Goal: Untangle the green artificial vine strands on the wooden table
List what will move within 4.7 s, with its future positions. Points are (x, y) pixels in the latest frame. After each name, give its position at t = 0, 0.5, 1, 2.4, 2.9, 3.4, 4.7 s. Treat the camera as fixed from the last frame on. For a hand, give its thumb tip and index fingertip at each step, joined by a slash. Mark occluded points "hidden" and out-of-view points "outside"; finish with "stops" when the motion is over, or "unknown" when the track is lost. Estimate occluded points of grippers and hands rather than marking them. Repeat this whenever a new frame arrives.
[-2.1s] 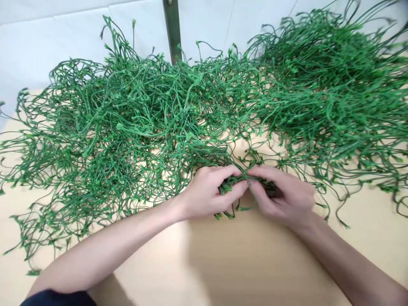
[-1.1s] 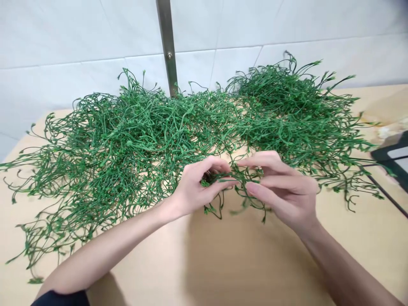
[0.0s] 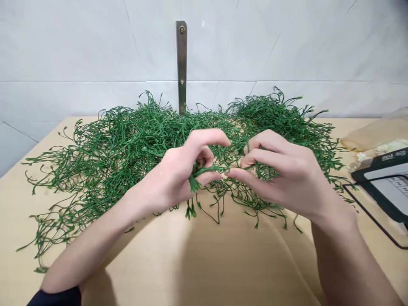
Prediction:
green artificial vine sprig: (226, 171) (238, 192) (223, 161) (220, 166) (220, 169) (220, 170) (231, 195)
left hand: (216, 173)/(226, 147) (227, 190)/(230, 194) (216, 170)/(208, 175) (214, 174)/(213, 171) (220, 177)/(209, 169) (215, 177)/(211, 169) (230, 196)/(226, 195)
right hand: (230, 170)/(243, 173) (261, 204)/(254, 221) (233, 161)/(225, 139) (234, 175)/(216, 175) (225, 185)/(218, 184) (236, 180)/(220, 182) (240, 194)/(256, 210)

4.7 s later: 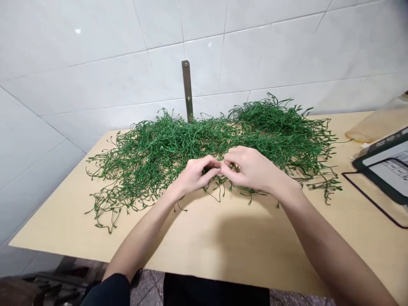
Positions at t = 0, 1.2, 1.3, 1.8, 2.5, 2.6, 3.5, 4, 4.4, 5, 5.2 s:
green artificial vine sprig: (220, 168) (223, 184) (223, 184) (224, 183) (220, 187) (220, 189) (214, 191) stops
left hand: (220, 169)/(218, 171) (223, 187)/(218, 186) (222, 186)/(218, 186) (223, 187)/(222, 183) (219, 190)/(222, 188) (219, 191)/(222, 188) (214, 192)/(218, 191) (212, 193)/(217, 191) (209, 191)/(215, 189) (211, 191)/(215, 190) (212, 192)/(215, 191)
right hand: (224, 165)/(235, 175) (227, 178)/(227, 177) (227, 179)/(226, 178) (226, 180)/(226, 179) (226, 184)/(218, 184) (225, 185)/(218, 184) (216, 192)/(213, 189) (212, 193)/(214, 193) (212, 195)/(214, 191) (213, 196)/(215, 193) (214, 197)/(215, 193)

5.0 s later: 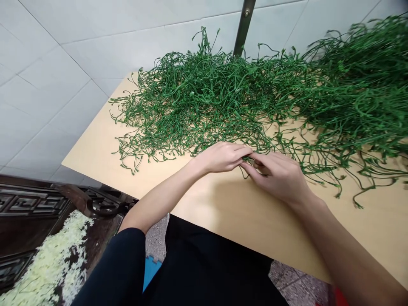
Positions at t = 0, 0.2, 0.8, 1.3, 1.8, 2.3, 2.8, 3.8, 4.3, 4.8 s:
green artificial vine sprig: (246, 159) (248, 160) (250, 159) (255, 161) (252, 159) (257, 160) (263, 162) (254, 154) (263, 159) (260, 159)
left hand: (242, 157)/(246, 156) (244, 158)/(247, 157) (244, 156)/(249, 157) (245, 158)/(254, 160) (246, 158)/(255, 154) (252, 158)/(251, 158) (256, 163)/(256, 162) (253, 156)/(241, 160) (257, 163)/(261, 160) (259, 157)/(243, 169)
right hand: (245, 162)/(248, 159) (245, 164)/(248, 160) (247, 164)/(249, 160) (252, 166)/(254, 161) (256, 163)/(253, 160) (260, 161)/(257, 161) (268, 156)/(268, 170) (259, 162)/(253, 144) (269, 161)/(265, 169) (264, 167)/(259, 144)

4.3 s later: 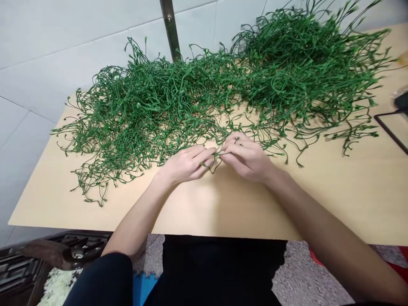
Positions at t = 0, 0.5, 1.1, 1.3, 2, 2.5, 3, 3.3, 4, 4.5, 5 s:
green artificial vine sprig: (217, 154) (212, 156) (217, 146) (220, 143) (214, 149) (212, 153) (215, 153) (215, 152) (216, 153) (212, 151) (213, 151)
left hand: (212, 160)/(215, 155) (210, 154)/(203, 168) (212, 152)/(209, 152) (210, 152)/(209, 148) (209, 151)/(213, 147) (212, 150)/(214, 148) (212, 155)/(217, 152) (212, 153)/(214, 154) (214, 157)/(209, 164) (207, 155)/(212, 147) (212, 152)/(212, 152)
right hand: (222, 154)/(222, 162) (217, 162)/(205, 143) (225, 144)/(223, 142) (228, 140)/(227, 132) (218, 152)/(212, 144) (214, 158)/(214, 158) (219, 150)/(222, 160) (217, 150)/(218, 155) (221, 152)/(210, 143) (219, 150)/(216, 150) (219, 155)/(219, 126)

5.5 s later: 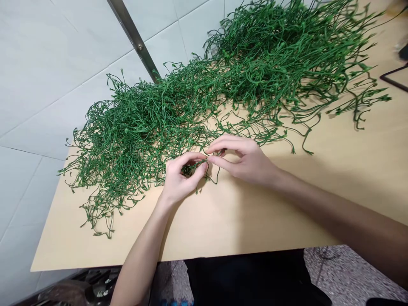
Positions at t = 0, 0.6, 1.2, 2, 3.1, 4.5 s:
left hand: (206, 165)/(207, 161) (206, 164)/(208, 158) (209, 163)/(212, 156) (205, 161)/(208, 160) (207, 159)/(204, 165) (206, 160)/(207, 151)
right hand: (210, 158)/(205, 157) (213, 159)/(207, 156) (222, 154)/(214, 155) (212, 159)/(208, 143) (213, 165)/(208, 151) (209, 161)/(211, 162)

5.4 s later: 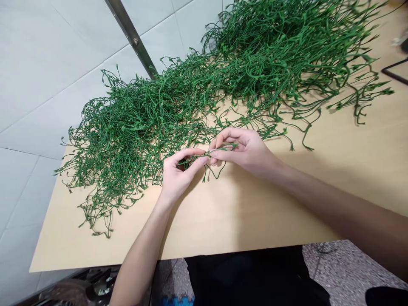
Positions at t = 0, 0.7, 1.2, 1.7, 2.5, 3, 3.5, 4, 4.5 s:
right hand: (208, 158)/(218, 149) (206, 159)/(206, 152) (207, 153)/(211, 148) (207, 150)/(209, 148) (206, 158)/(209, 155) (205, 150)/(210, 152) (206, 163)/(206, 160) (208, 164)/(205, 159) (209, 158)/(204, 157)

